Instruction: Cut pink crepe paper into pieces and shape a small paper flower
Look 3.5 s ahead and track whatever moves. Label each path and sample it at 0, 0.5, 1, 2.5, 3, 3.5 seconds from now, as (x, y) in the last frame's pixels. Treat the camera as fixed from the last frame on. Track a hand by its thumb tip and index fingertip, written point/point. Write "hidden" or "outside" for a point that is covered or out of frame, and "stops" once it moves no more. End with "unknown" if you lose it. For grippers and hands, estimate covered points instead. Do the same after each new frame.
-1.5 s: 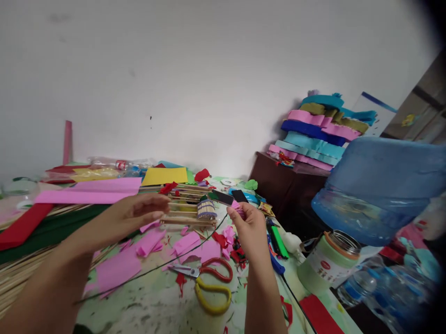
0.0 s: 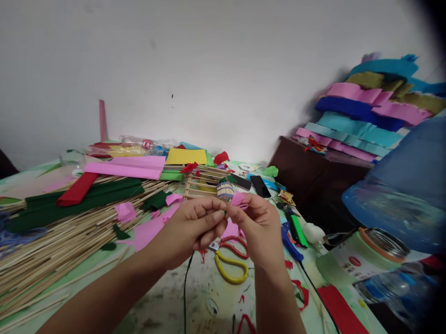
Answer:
small pink paper flower with green stem: (236, 200) (230, 192) (230, 191) (258, 187) (230, 194) (232, 192)
left hand: (227, 211)/(229, 214) (222, 200)/(225, 199) (224, 199)/(224, 202) (210, 195)/(213, 190) (228, 210)/(225, 198) (221, 203)/(226, 199)
right hand: (228, 206)/(229, 208) (223, 194)/(223, 200) (225, 196)/(225, 200) (252, 190)/(254, 201) (226, 196)/(229, 207) (225, 194)/(222, 203)

